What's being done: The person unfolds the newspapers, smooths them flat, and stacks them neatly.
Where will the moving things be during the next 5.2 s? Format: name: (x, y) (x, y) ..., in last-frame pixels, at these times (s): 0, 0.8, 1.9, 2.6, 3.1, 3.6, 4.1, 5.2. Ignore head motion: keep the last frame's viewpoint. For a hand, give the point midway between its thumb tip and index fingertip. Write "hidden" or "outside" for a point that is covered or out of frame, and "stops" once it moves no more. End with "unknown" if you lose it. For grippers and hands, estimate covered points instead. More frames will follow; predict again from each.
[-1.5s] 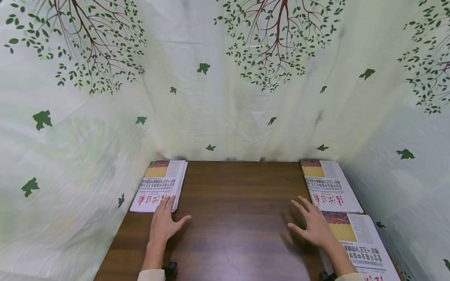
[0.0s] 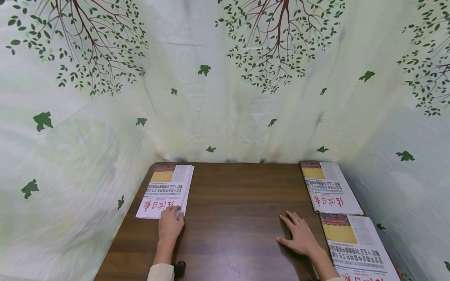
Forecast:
Chinese newspaper: (166, 190) (185, 194) (223, 199) (242, 201) (251, 204) (254, 205) stops
left hand: (175, 210) (195, 214) (234, 224) (254, 225) (260, 229) (257, 227) (259, 225) (257, 223)

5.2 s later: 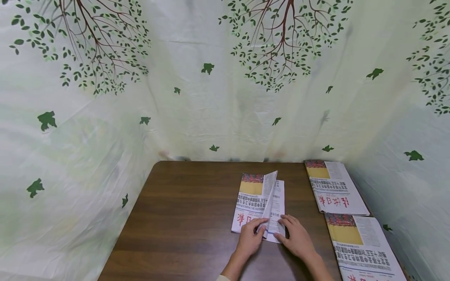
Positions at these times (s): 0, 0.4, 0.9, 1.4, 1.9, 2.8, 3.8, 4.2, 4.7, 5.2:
Chinese newspaper: (259, 205) (261, 206) (262, 206) (258, 207) (254, 207) (252, 210) (251, 212) stops
left hand: (260, 223) (254, 222) (243, 220) (233, 220) (226, 221) (220, 225) (207, 227) (203, 226) (199, 225) (197, 224)
right hand: (269, 227) (271, 227) (272, 226) (273, 227) (276, 228) (280, 232) (284, 232) stops

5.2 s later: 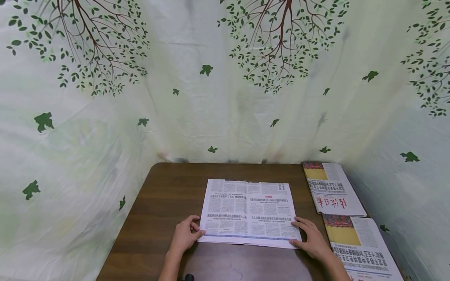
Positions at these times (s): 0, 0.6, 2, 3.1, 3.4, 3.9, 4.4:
right hand: (283, 231) (283, 231) (284, 233) (290, 227) (292, 228) (288, 224) (292, 223)

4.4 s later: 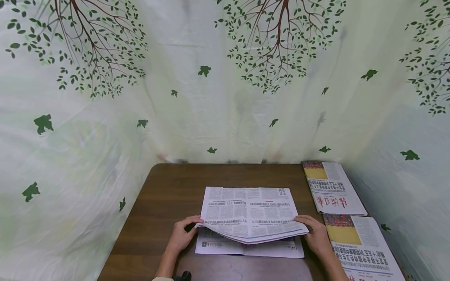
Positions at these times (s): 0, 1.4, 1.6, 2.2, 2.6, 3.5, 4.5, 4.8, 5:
Chinese newspaper: (250, 219) (251, 221) (252, 224) (251, 228) (251, 226) (250, 224) (249, 216) stops
left hand: (195, 224) (199, 212) (199, 214) (196, 212) (195, 210) (200, 202) stops
right hand: (292, 223) (292, 216) (291, 216) (293, 213) (293, 212) (288, 205) stops

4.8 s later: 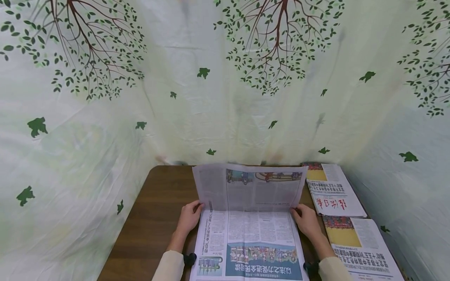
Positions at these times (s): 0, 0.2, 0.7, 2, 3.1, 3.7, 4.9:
left hand: (198, 204) (197, 204) (197, 204) (197, 202) (205, 208) (205, 208) (210, 213)
right hand: (285, 208) (285, 208) (284, 208) (284, 208) (285, 206) (286, 215) (289, 234)

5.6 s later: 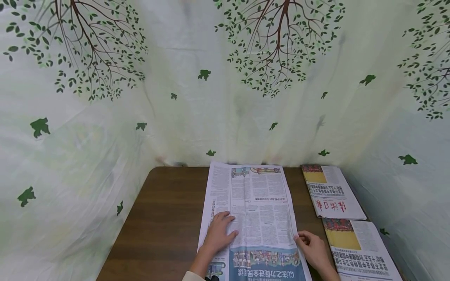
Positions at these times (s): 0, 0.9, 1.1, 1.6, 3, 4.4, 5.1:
left hand: (229, 223) (252, 230) (256, 230) (266, 226) (283, 229) (279, 230) (276, 228)

